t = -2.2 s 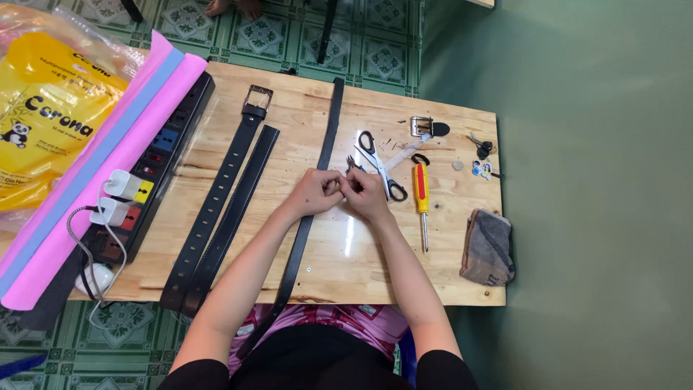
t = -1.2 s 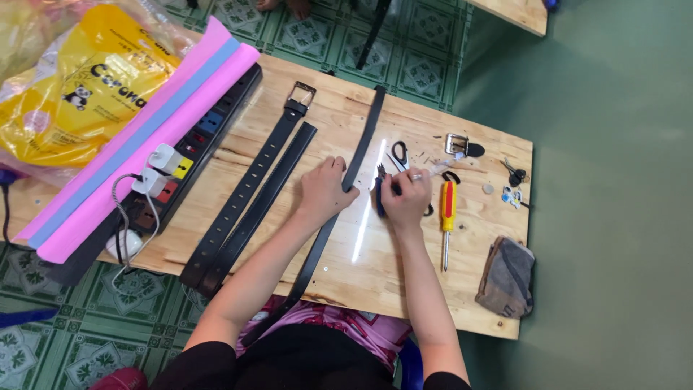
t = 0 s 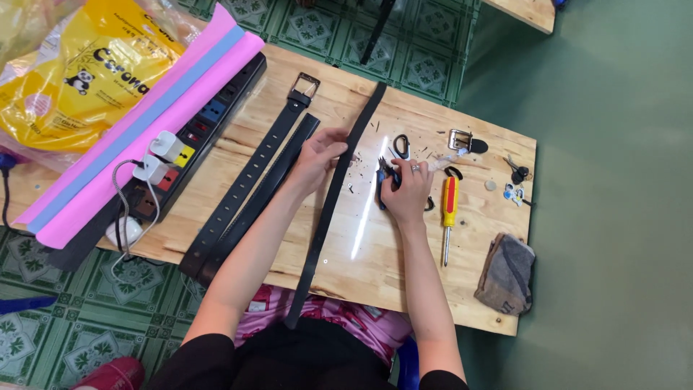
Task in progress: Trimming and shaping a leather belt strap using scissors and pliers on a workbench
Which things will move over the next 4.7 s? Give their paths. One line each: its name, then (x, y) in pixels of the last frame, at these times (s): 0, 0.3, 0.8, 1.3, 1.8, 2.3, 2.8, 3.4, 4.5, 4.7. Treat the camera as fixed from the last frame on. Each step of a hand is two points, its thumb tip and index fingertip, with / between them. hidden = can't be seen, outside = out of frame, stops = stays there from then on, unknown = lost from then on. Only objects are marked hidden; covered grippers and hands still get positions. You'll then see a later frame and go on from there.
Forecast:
black leather strap without buckle: (335, 191) (334, 182) (343, 170) (345, 168) (343, 156) (345, 158) (344, 159) (346, 160) (339, 159) (336, 159)
left hand: (350, 149)/(349, 130) (348, 162)/(347, 119) (350, 161)/(353, 125) (349, 164)/(352, 125) (349, 150)/(344, 117) (351, 150)/(348, 121) (350, 152)/(348, 123) (353, 154)/(351, 124) (347, 146)/(344, 121) (343, 146)/(323, 112)
right hand: (391, 181)/(392, 165) (392, 179)/(393, 164) (391, 177)/(392, 163) (391, 177)/(393, 159) (407, 173)/(410, 166) stops

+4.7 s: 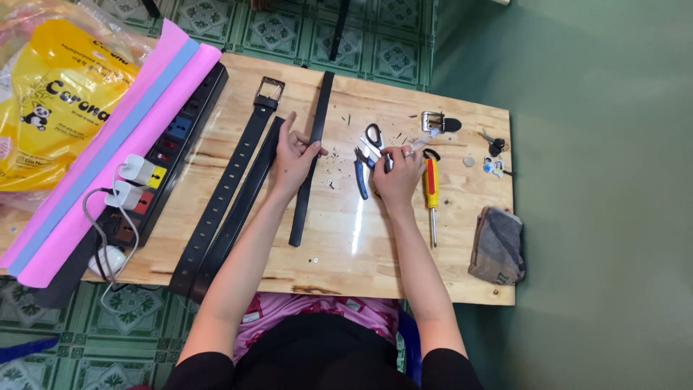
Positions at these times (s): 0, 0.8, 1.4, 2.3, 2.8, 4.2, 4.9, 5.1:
black-handled scissors: (379, 152) (376, 151) (384, 145) (381, 167) (375, 158) (364, 160) (364, 160) (385, 147)
left hand: (317, 144)/(292, 113) (321, 145)/(312, 121) (322, 146)/(316, 122) (324, 146)/(318, 126) stops
right hand: (383, 160)/(384, 156) (380, 159)/(383, 155) (388, 154)/(387, 149) (381, 169)/(383, 165) (379, 161)/(381, 160) (371, 167)/(368, 168) (377, 164)/(368, 163) (380, 150)/(388, 146)

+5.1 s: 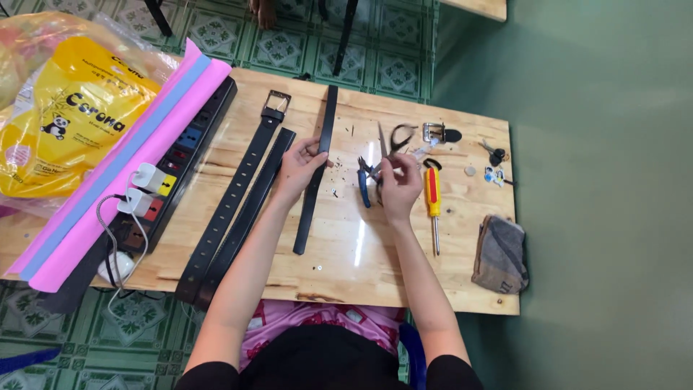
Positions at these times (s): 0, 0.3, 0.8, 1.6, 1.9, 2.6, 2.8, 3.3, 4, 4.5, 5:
black leather strap without buckle: (318, 170) (319, 169) (320, 168) (321, 167) (320, 167) (316, 165) (316, 165) (336, 169) (313, 199) (307, 203) (307, 203)
black-handled scissors: (389, 155) (424, 154) (419, 156) (414, 155) (407, 151) (389, 154) (388, 154) (387, 156) (392, 175) stops
left hand: (329, 154)/(324, 137) (329, 154)/(324, 137) (329, 155)/(326, 138) (330, 153)/(325, 137) (330, 155)/(325, 138) (324, 150)/(322, 138) (325, 153)/(322, 138) (342, 171)/(338, 148) (260, 313)/(255, 291) (335, 197)/(348, 190) (343, 209)/(372, 185)
right hand: (384, 158)/(391, 154) (424, 151)/(434, 149) (420, 155)/(452, 149) (416, 156)/(427, 144) (401, 160)/(418, 140) (385, 164)/(393, 147) (384, 167)/(389, 152) (385, 168)/(388, 152) (399, 193)/(394, 178) (388, 218)/(375, 189) (380, 200)/(367, 164)

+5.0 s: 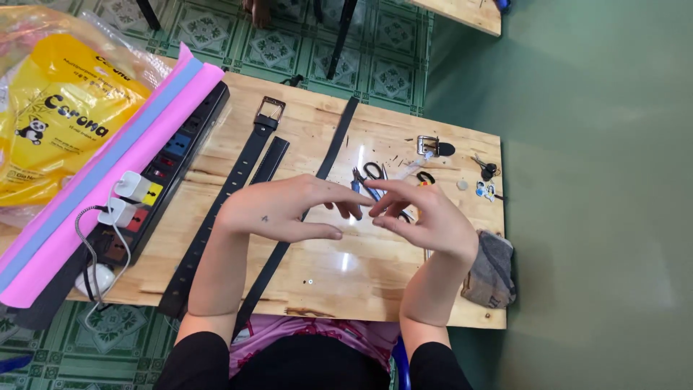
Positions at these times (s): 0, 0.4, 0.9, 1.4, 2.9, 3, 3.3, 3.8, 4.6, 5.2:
left hand: (340, 233)/(370, 209) (361, 225)/(388, 217) (347, 230)/(385, 224) (367, 237)/(388, 224) (377, 230)/(400, 181) (373, 219)/(392, 167) (364, 218)/(396, 170) (356, 213)/(391, 167) (344, 248)/(378, 208) (334, 244)/(367, 207)
right hand: (376, 221)/(365, 185) (377, 215)/(376, 206) (366, 223)/(386, 232) (379, 222)/(396, 230) (342, 364)/(350, 353) (361, 341)/(355, 323) (370, 244)/(369, 229) (361, 244)/(361, 224) (325, 71)/(334, 64) (363, 56)/(417, 4)

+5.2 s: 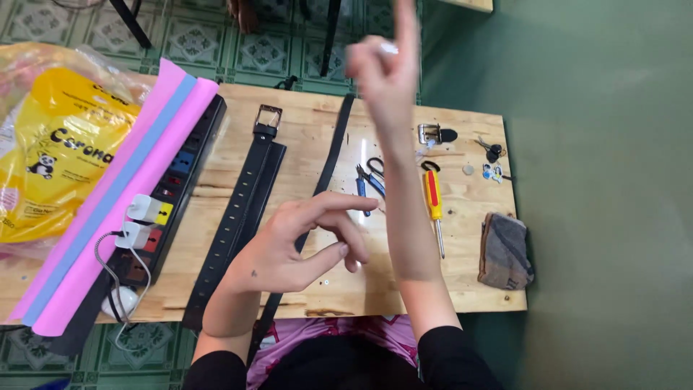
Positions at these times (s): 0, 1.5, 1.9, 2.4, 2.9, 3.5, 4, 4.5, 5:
black leather strap without buckle: (315, 204) (313, 238) (308, 227) (317, 197) (317, 193) (312, 205) (309, 206) (306, 215) (308, 187)
black-handled scissors: hidden (389, 182) (392, 184) (397, 183) (413, 177) (253, 165) (192, 219) (158, 243) (304, 167)
left hand: (346, 244)/(375, 204) (308, 265)/(302, 249) (318, 209)/(307, 185) (325, 180)/(321, 159) (327, 187)/(320, 156) (329, 181)/(320, 153) (319, 179)/(311, 149) (297, 171)/(291, 140) (314, 181)/(314, 149)
right hand: (355, 51)/outside (388, 195)/(395, 187) (397, 198)/(402, 187) (395, 200)/(402, 187) (418, 190)/(419, 183) (265, 183)/(257, 138) (208, 232)/(197, 136) (177, 262)/(156, 140) (310, 154)/(305, 147)

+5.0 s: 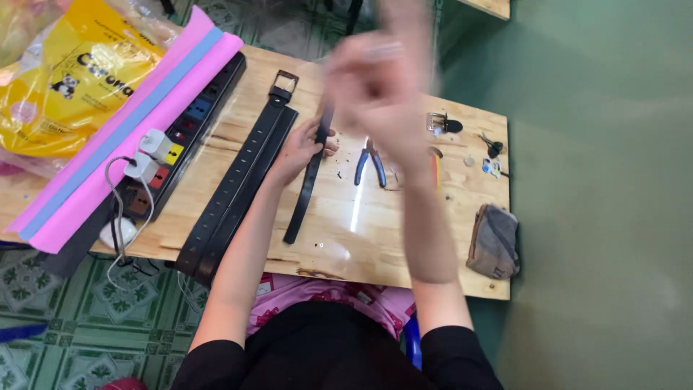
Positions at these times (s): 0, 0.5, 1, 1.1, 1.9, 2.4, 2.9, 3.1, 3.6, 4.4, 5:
black leather strap without buckle: (317, 152) (319, 156) (321, 153) (320, 154) (322, 151) (326, 148) (329, 148) (331, 146) (334, 147) (342, 154) (345, 162)
black-handled scissors: (328, 97) (473, 24) (424, 60) (396, 95) (383, 155) (367, 159) (363, 161) (362, 163) (362, 168) (365, 159) (372, 173)
left hand: (324, 147)/(327, 116) (323, 151)/(329, 125) (327, 146)/(334, 127) (326, 145)/(334, 127) (327, 144)/(333, 137) (336, 146)/(336, 134) (337, 148)/(333, 137) (337, 148)/(335, 138) (335, 149)/(336, 143) (339, 149)/(343, 145) (344, 152)/(348, 159)
right hand: (338, 78)/(337, 64) (479, 32)/(539, 9) (420, 74)/(462, 52) (391, 115)/(401, 103) (378, 173)/(390, 151) (369, 171)/(372, 163) (367, 171)/(369, 163) (366, 171)/(367, 166) (364, 172)/(365, 170) (394, 154)/(386, 151) (392, 172)/(384, 163)

